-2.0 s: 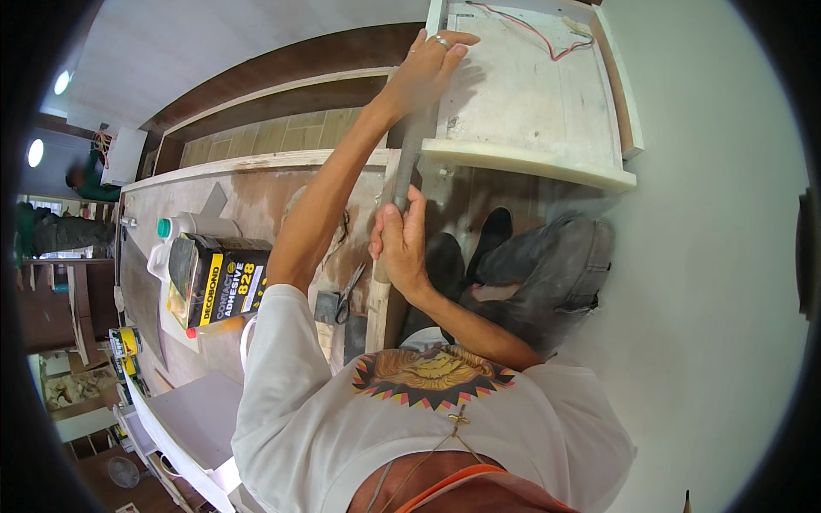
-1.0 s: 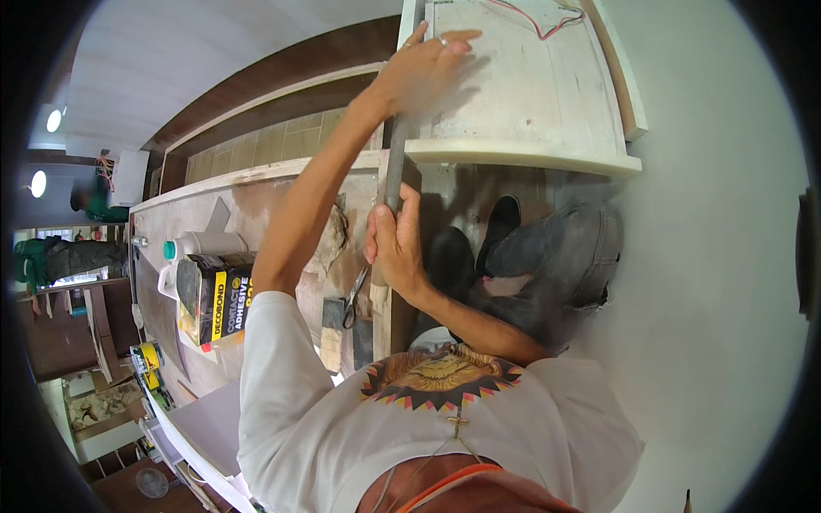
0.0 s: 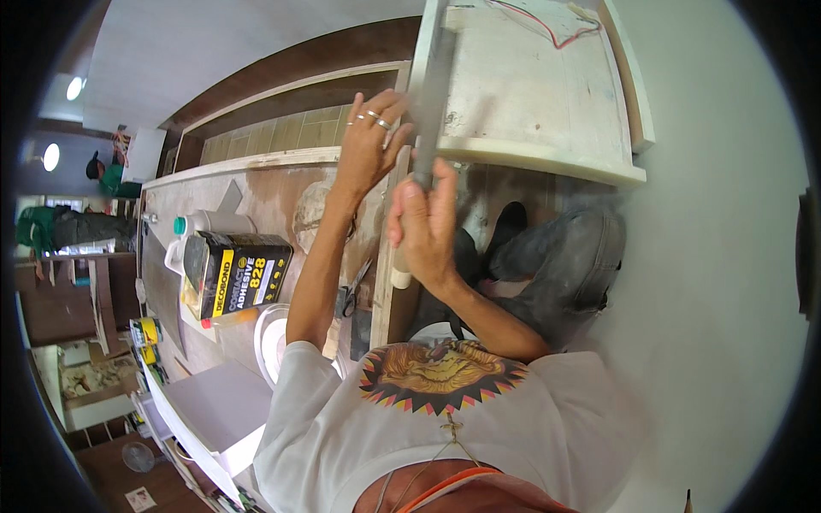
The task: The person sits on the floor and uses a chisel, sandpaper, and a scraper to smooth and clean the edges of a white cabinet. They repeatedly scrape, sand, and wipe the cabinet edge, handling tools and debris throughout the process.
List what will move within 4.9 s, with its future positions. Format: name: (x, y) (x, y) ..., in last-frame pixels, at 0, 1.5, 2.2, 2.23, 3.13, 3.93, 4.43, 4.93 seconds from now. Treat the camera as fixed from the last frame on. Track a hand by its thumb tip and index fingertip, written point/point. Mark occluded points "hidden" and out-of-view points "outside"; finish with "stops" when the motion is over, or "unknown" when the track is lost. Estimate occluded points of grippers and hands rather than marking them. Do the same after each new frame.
long metal file with wooden handle: (425, 154) (304, 340) (320, 336) stops
flat scraper blade with tape-wrapped handle: (333, 335) (339, 322) (359, 259) (364, 256) (413, 125) (407, 113) (404, 115) (404, 120)
left hand: (403, 125)/(407, 102) (310, 319)/(308, 319) (369, 247)/(368, 251) (369, 240)/(369, 245) (424, 117)/(414, 99) (438, 111)/(427, 90) (439, 111)/(426, 91) (444, 117)/(430, 93)
right hand: (409, 188)/(413, 160) (353, 293)/(341, 280) (327, 222)/(326, 198) (333, 221)/(329, 187) (474, 127)/(456, 87) (470, 126)/(452, 87) (465, 121)/(448, 87) (447, 127)/(445, 94)

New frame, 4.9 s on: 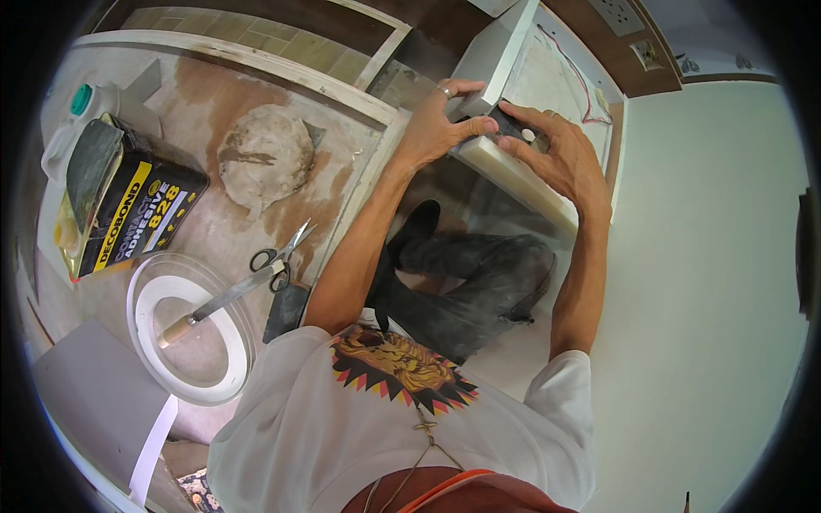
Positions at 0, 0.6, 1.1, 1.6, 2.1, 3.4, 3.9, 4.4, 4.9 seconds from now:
flat scraper blade with tape-wrapped handle: (527, 135) (525, 124) (527, 125) (531, 130) (546, 140) (525, 139) (528, 134) (407, 160) (408, 116)
left hand: (497, 128)/(478, 90) (495, 119)/(478, 89) (494, 117)/(479, 91) (487, 115)/(478, 96) (475, 114)/(488, 107) (481, 126)/(476, 90) (476, 119)/(472, 86) (443, 87)/(432, 101) (389, 128)/(385, 98)
right hand: (504, 142)/(509, 109) (503, 134)/(508, 102) (504, 132)/(509, 100) (512, 135)/(518, 100) (527, 140)/(540, 109) (506, 147)/(509, 110) (508, 140)/(523, 98) (416, 124)/(421, 109) (437, 106)/(429, 90)

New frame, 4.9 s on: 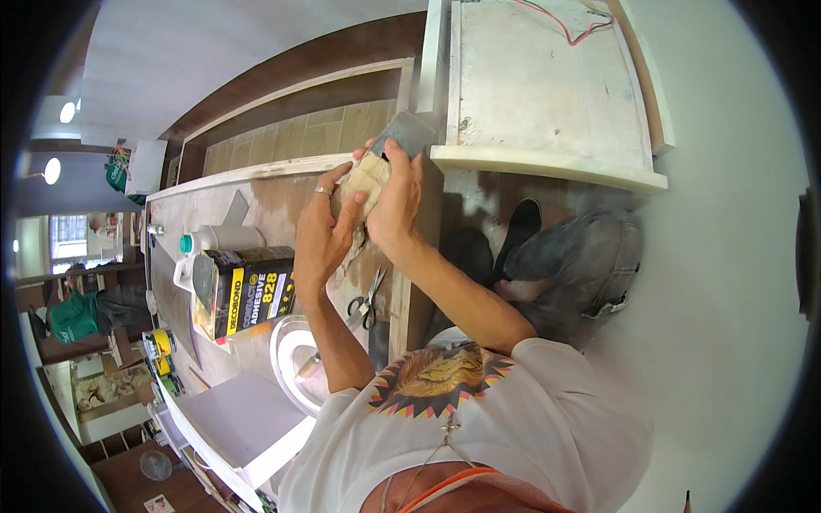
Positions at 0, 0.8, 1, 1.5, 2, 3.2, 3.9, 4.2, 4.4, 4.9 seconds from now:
flat scraper blade with tape-wrapped handle: (376, 167) (370, 163) (374, 158) (384, 150) (380, 157) (385, 152) stops
left hand: (358, 187)/(351, 165) (339, 159)/(347, 152) (339, 159)/(344, 156) (348, 152)/(354, 148) (343, 159)/(346, 154) (350, 157)/(352, 151) (352, 155)/(356, 147) (351, 157)/(356, 150) (351, 158)/(353, 153) (356, 157)/(360, 150)
right hand: (392, 144)/(386, 132) (400, 123)/(387, 117) (401, 123)/(387, 119) (404, 114)/(391, 107) (400, 120)/(392, 104) (407, 113)/(401, 95) (409, 111)/(401, 94) (408, 113)/(401, 97) (407, 114)/(401, 98) (403, 110)/(392, 98)

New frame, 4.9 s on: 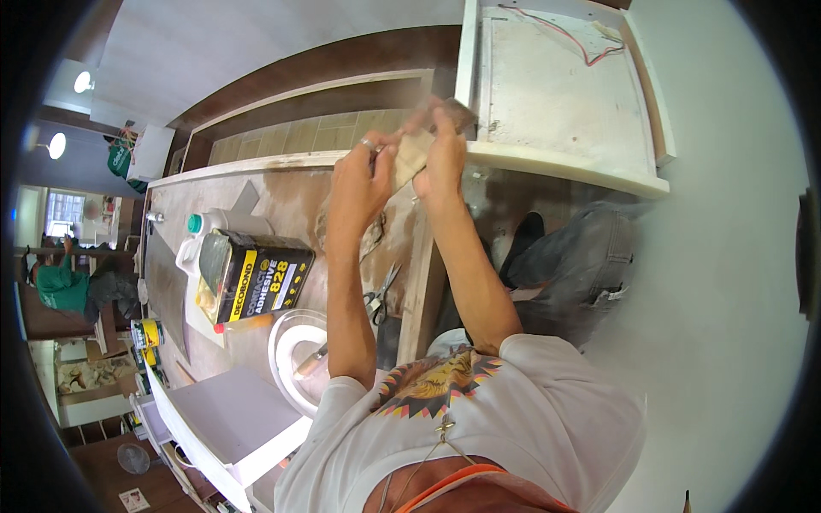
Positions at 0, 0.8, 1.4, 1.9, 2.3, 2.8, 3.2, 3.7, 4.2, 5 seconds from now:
flat scraper blade with tape-wrapped handle: (418, 149) (575, 198) (559, 199) (551, 207) (547, 212) (515, 237) (500, 259) (516, 247) (516, 221) (507, 205)
left hand: (388, 149)/(391, 144) (449, 117)/(448, 109) (455, 119)/(451, 111) (450, 110)/(449, 103) (465, 118)/(467, 108) (434, 84)/(438, 89) (453, 131)/(455, 123) (458, 141)/(461, 134) (487, 174)/(477, 161) (489, 171)/(490, 172)
right hand: (434, 111)/(423, 100) (594, 147)/(580, 128) (564, 148)/(555, 150) (551, 155)/(547, 154) (546, 162)/(540, 159) (500, 195)/(493, 185) (483, 223)/(478, 222) (500, 209)/(491, 209) (506, 179)/(484, 201) (499, 173)/(493, 178)

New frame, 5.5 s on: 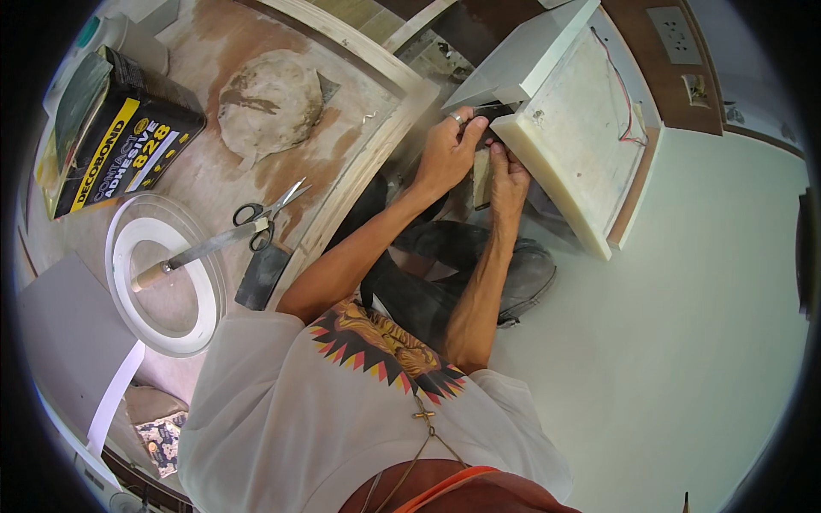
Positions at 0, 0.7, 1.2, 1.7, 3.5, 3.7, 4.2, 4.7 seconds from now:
left hand: (484, 119)/(479, 122) (474, 120)/(474, 123) (473, 115)/(470, 128) (468, 106)/(464, 127) (479, 111)/(475, 119) (478, 105)/(475, 117) (471, 102)/(466, 122) (473, 98)/(466, 122)

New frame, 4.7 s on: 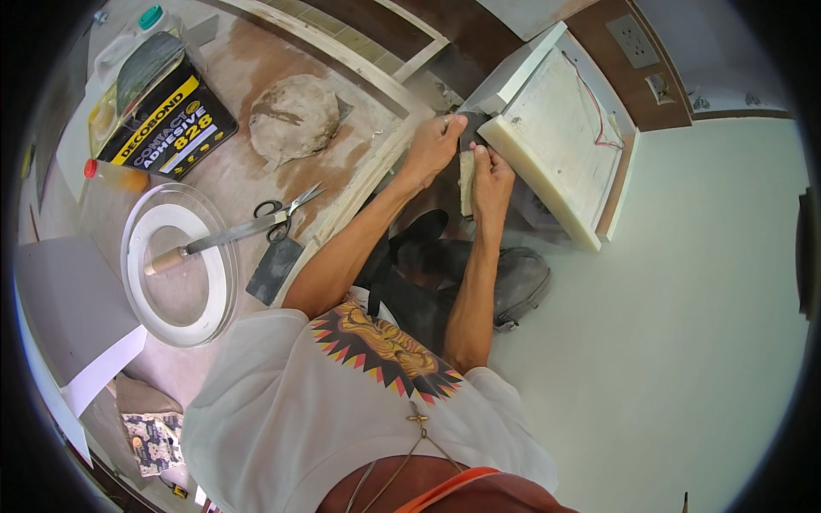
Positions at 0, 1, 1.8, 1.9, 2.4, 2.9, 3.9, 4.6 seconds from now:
flat scraper blade with tape-wrapped handle: (468, 163) (469, 167) (471, 162) (472, 162) (463, 163) (468, 161) (465, 160) (450, 172)
left hand: (463, 116)/(459, 138) (467, 122)/(462, 133) (466, 114)/(466, 128) (466, 114)/(466, 127) (463, 117)/(461, 130) (465, 113)/(465, 127) (466, 114)/(462, 125) (442, 125)/(445, 136)
right hand: (479, 147)/(474, 145) (482, 151)/(476, 147) (482, 145)/(476, 142) (484, 145)/(478, 142) (479, 148)/(472, 146) (484, 145)/(478, 141) (479, 146)/(471, 146) (464, 156)/(454, 152)

